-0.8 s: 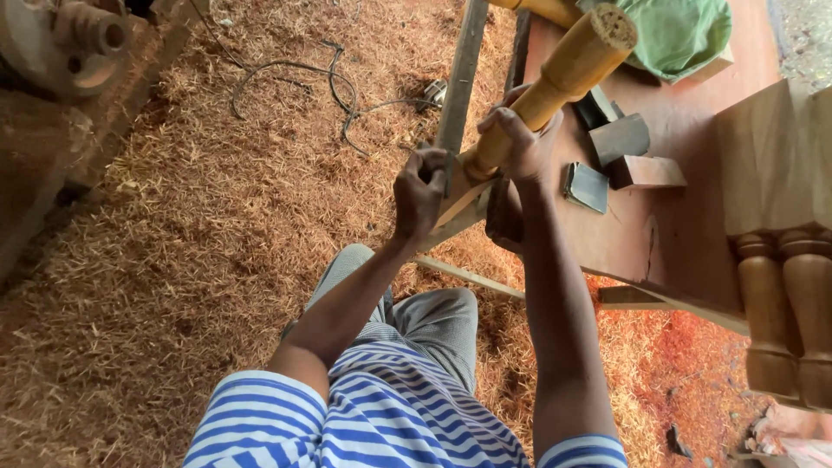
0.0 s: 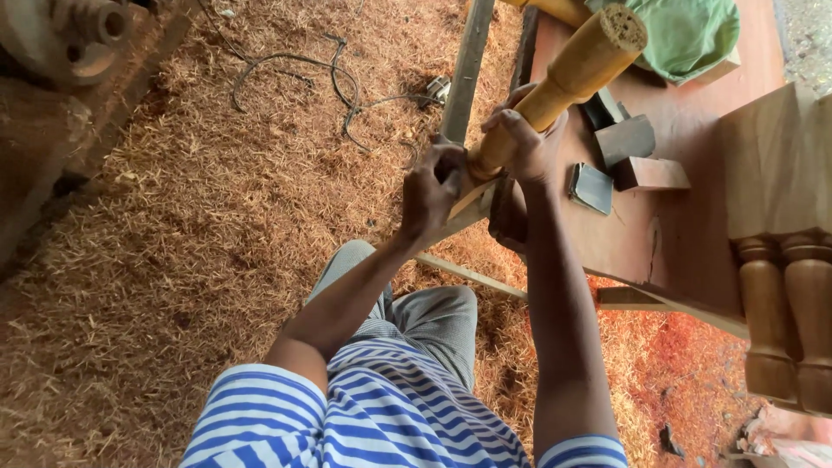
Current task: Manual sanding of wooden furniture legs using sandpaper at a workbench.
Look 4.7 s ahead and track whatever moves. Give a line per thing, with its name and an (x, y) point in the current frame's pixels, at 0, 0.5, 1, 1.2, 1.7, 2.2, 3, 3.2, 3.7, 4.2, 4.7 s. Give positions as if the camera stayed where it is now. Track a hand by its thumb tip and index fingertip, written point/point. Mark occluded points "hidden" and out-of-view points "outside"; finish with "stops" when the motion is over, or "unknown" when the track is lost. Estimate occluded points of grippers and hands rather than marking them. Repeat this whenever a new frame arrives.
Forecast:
small folded dark sandpaper: (451, 156) (436, 176) (443, 177) (450, 178) (448, 176) (458, 149) (455, 170) (461, 139) (458, 146) (460, 155) (458, 161)
left hand: (458, 166)/(457, 154) (437, 185)/(437, 167) (447, 185)/(445, 167) (451, 187)/(450, 168) (450, 183)/(448, 165) (466, 148)/(465, 138) (463, 168)/(462, 156) (461, 137)/(463, 131) (463, 149)/(463, 138) (467, 153)/(465, 145) (466, 158)/(466, 152)
right hand: (507, 117)/(512, 99) (514, 104)/(521, 100) (515, 114)/(527, 96) (518, 111)/(530, 105) (516, 109)/(522, 106) (513, 107)/(518, 107) stops

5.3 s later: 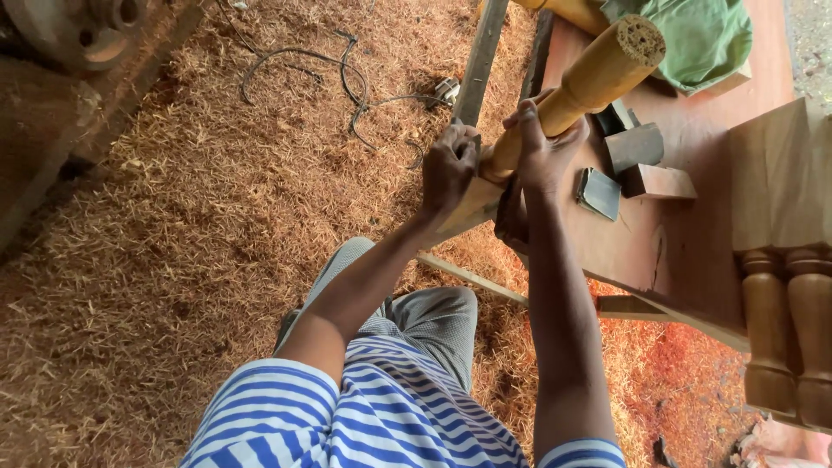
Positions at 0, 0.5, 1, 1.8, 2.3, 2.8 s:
small folded dark sandpaper: (471, 143) (469, 156) (465, 171) (467, 172) (467, 179) (467, 182)
left hand: (471, 142)/(472, 136) (468, 146)/(470, 137) (463, 165)/(464, 153) (464, 172)/(465, 160) (465, 177)/(466, 165) (466, 180)/(466, 170)

